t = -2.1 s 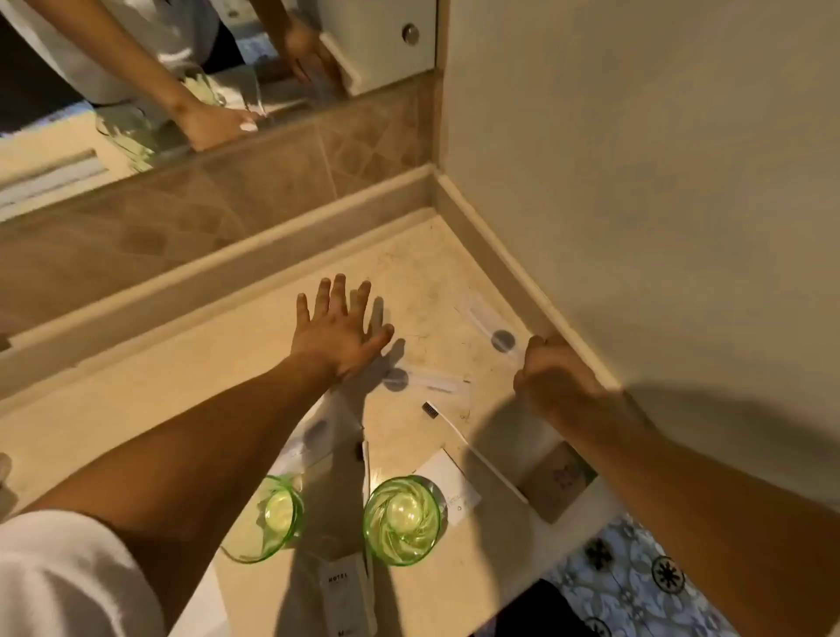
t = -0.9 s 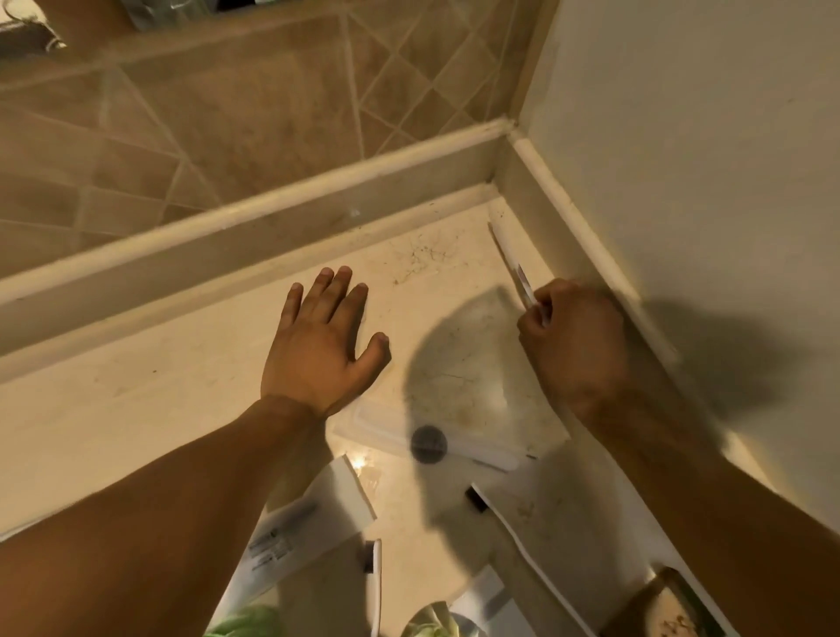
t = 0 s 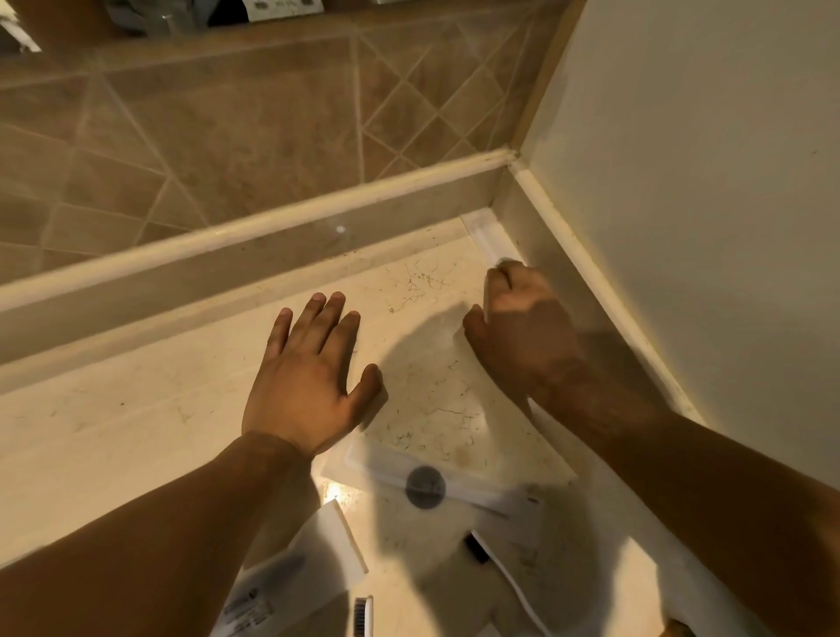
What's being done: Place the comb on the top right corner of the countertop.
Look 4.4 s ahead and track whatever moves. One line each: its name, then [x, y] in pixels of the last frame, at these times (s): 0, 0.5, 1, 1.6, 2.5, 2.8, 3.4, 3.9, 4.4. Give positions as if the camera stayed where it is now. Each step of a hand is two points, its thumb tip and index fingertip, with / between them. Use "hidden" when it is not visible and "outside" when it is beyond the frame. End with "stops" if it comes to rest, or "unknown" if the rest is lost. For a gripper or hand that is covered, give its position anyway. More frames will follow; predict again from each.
comb in clear packet with round sticker: [500, 255] [509, 269] stops
comb in clear packet with round sticker: [425, 487] [425, 487] [425, 487] [449, 436] [468, 330] [462, 304] [467, 287] [469, 287] [460, 266]
left hand: [375, 359]/[353, 309] [375, 360]/[353, 308] [369, 359]/[351, 311] [338, 350]/[333, 311] [349, 353]/[335, 309] [348, 353]/[333, 308] [351, 353]/[333, 307] [349, 353]/[332, 308] [347, 359]/[329, 312]
right hand: [476, 304]/[493, 280] [458, 305]/[485, 267] [427, 404]/[426, 384] [433, 433]/[447, 410] [467, 357]/[472, 327] [470, 323]/[468, 301] [468, 298]/[474, 282] [461, 297]/[468, 280] [429, 435]/[422, 420]

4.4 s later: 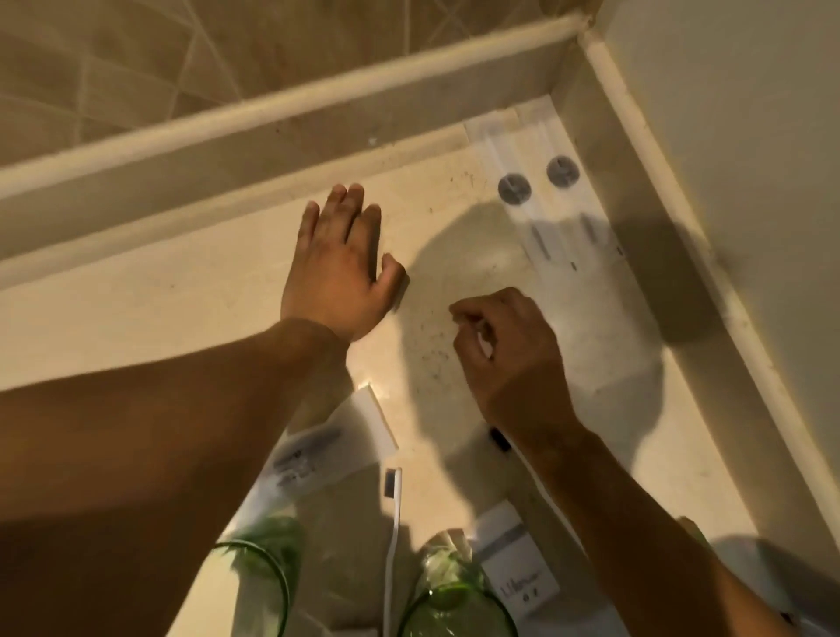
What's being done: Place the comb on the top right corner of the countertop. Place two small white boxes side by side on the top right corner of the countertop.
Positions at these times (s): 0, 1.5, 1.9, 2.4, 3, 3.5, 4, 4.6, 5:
small white box with gray stripe: [513, 561] [513, 561] [506, 503] [490, 295] [448, 203] [434, 170] [436, 165] [434, 164] [437, 154]
left hand: [385, 255]/[368, 206] [390, 416]/[364, 339] [373, 387]/[339, 311] [368, 273]/[332, 221] [355, 271]/[329, 224] [356, 267]/[329, 222] [358, 263]/[330, 224] [356, 270]/[328, 226] [363, 288]/[338, 275]
right hand: [465, 331]/[459, 318] [513, 624]/[489, 517] [521, 577]/[502, 468] [461, 311]/[512, 250] [425, 230]/[463, 147] [435, 205]/[418, 139] [428, 193]/[436, 134] [411, 208]/[446, 139] [468, 343]/[478, 290]

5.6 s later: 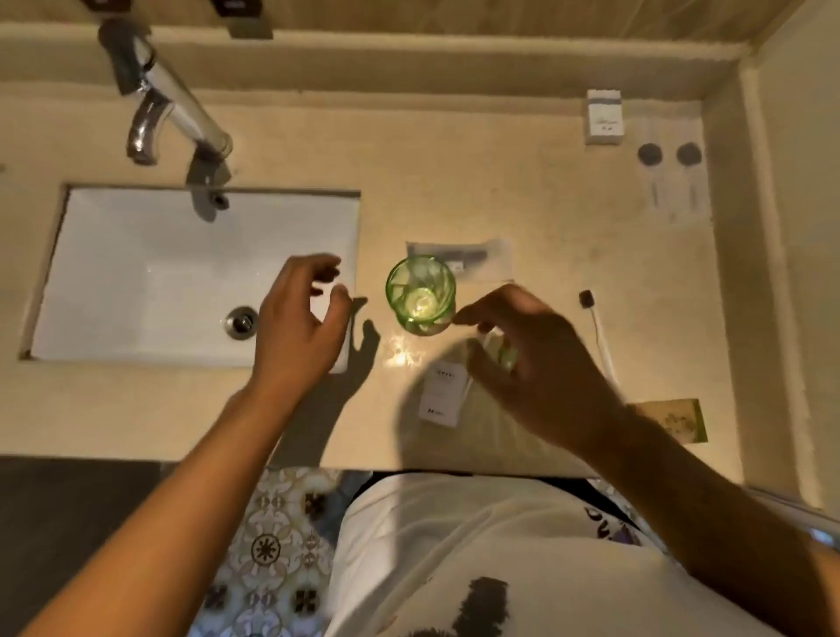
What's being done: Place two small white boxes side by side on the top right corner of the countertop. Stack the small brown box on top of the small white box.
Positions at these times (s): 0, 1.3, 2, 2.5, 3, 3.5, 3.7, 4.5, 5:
small white HOTEL box: [444, 393] [572, 211] [550, 168] [563, 141] [571, 138] [572, 120] stops
left hand: [339, 298]/[335, 273] [428, 165]/[424, 146] [490, 157]/[486, 128] [491, 154]/[487, 126] [489, 153]/[486, 126] [489, 153]/[485, 126] [489, 153]/[486, 126] [490, 154]/[486, 126] [507, 165]/[493, 143]
right hand: [462, 356]/[453, 333] [551, 239]/[582, 187] [553, 184]/[553, 137] [555, 165]/[562, 115] [569, 161]/[583, 125] [574, 144]/[587, 111] [575, 138]/[587, 106] [601, 164]/[607, 144] [643, 286]/[650, 260]

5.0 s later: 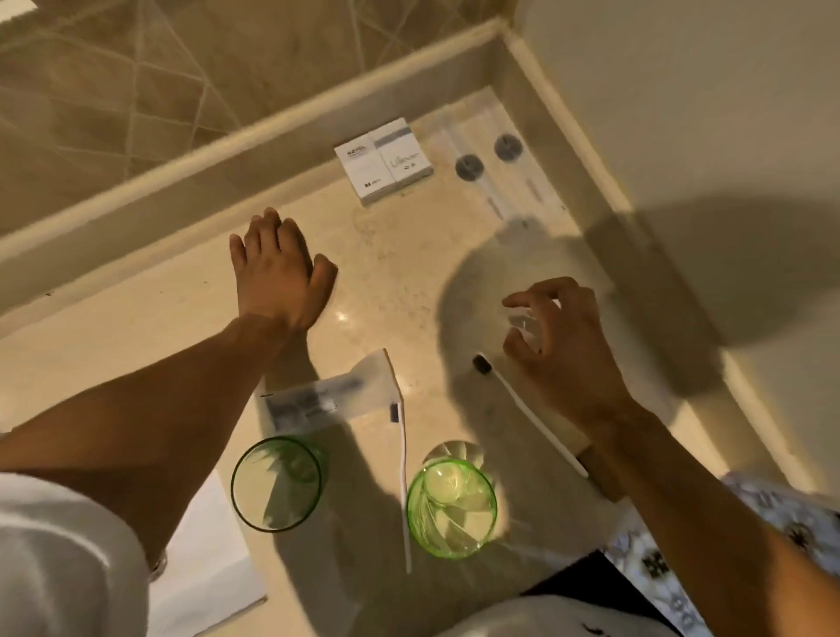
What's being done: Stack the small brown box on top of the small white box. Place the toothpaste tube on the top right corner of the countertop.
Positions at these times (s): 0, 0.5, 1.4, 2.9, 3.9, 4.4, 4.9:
small brown box: [602, 473] [626, 454] [477, 252] [365, 139] [372, 140] stops
green glass cup: [451, 507] [451, 507] [451, 507] [451, 507] [451, 507] [460, 494] [471, 486]
left hand: [322, 261]/[298, 241] [379, 288]/[364, 258] [321, 249]/[297, 220] [311, 251]/[296, 222] [327, 274]/[300, 232] stops
right hand: [523, 336]/[515, 305] [585, 482]/[616, 418] [446, 272]/[498, 212] [347, 152]/[394, 122] [503, 467]/[454, 427] [460, 539]/[430, 455] [388, 370]/[380, 359]

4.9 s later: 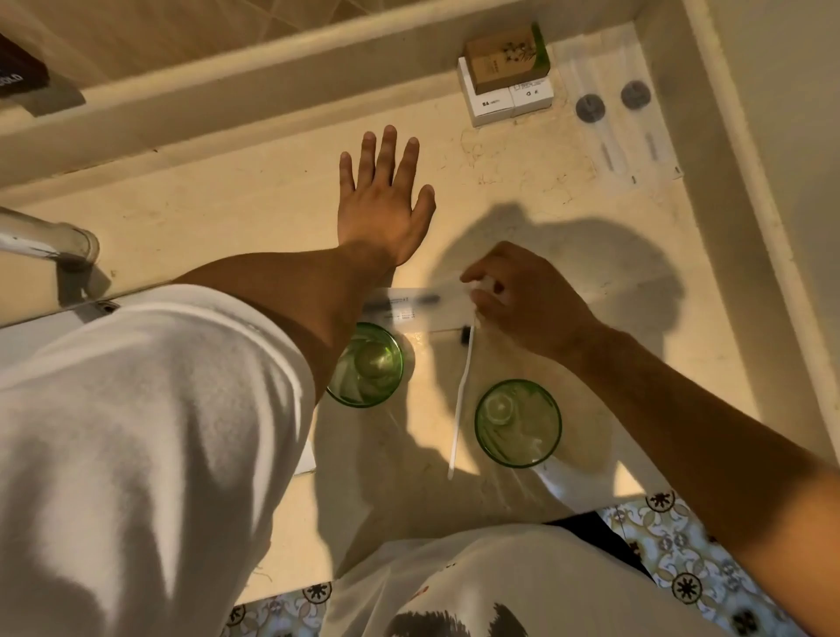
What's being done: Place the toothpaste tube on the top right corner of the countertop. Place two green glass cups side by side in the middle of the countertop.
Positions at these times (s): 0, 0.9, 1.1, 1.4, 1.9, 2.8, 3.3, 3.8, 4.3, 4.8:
frosted toiletry packet: [417, 306] [388, 284] [407, 206] [418, 133] [425, 120] stops
green glass cup: [366, 364] [366, 364] [366, 364] [366, 364] [366, 364] [366, 364] [367, 365] [361, 330] [353, 114] [330, 94]
left hand: [425, 187]/[407, 141] [315, 177]/[276, 140] [314, 175]/[276, 136] [312, 175]/[274, 135] [313, 178]/[273, 137] [306, 181]/[276, 141] [306, 180]/[274, 143] [310, 177]/[275, 141] [252, 187]/[213, 151] [251, 186]/[211, 150]
right hand: [475, 292]/[468, 280] [409, 275]/[421, 271] [422, 205]/[441, 215] [424, 134]/[434, 145] [432, 118]/[451, 125] [387, 180]/[372, 177] [406, 393]/[338, 326] [382, 372]/[340, 295] [335, 160]/[364, 82] [316, 140]/[348, 69]

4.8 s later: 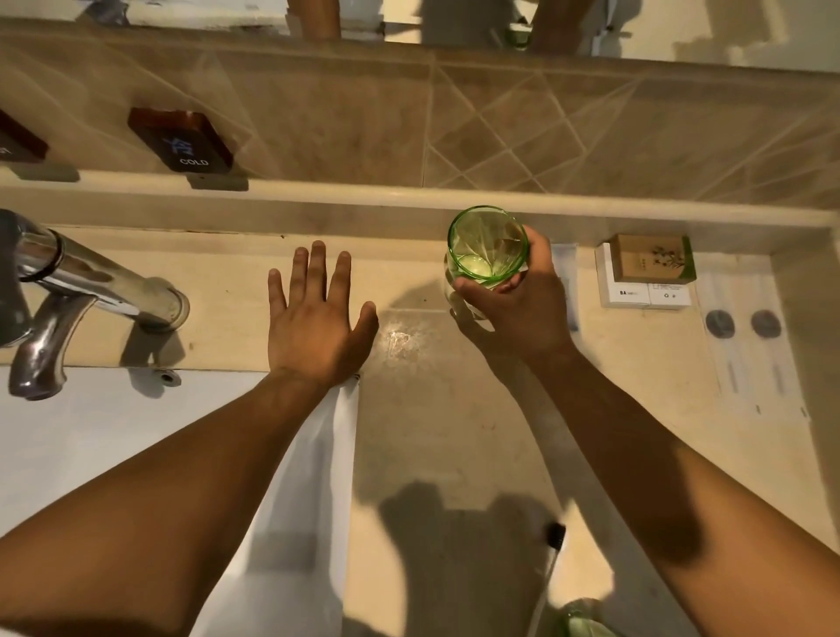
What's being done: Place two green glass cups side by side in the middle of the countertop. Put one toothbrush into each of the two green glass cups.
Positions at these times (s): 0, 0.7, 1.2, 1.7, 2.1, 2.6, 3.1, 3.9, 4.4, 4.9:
green glass cup: [585, 621] [585, 621] [585, 621] outside [537, 496] [391, 294] [387, 248] stops
white toothbrush with black bristles: [545, 582] [545, 582] [545, 582] [545, 582] [545, 582] [545, 582] [545, 582] [545, 582] [442, 574] [555, 375]
left hand: [367, 299]/[338, 251] [367, 305]/[339, 257] [375, 321]/[341, 275] [381, 350]/[345, 301] [347, 316]/[325, 277] [308, 295]/[298, 259] [307, 299]/[297, 259] [313, 301]/[298, 252] [349, 315]/[307, 270] [424, 339]/[357, 306]
right hand: [458, 286]/[509, 231] [498, 337]/[521, 297] outside/[592, 627] outside/[585, 630] [516, 593]/[528, 455] [360, 341]/[410, 267] [354, 275]/[416, 221] [384, 369]/[407, 368] [430, 566]/[451, 572] [574, 360]/[576, 382]

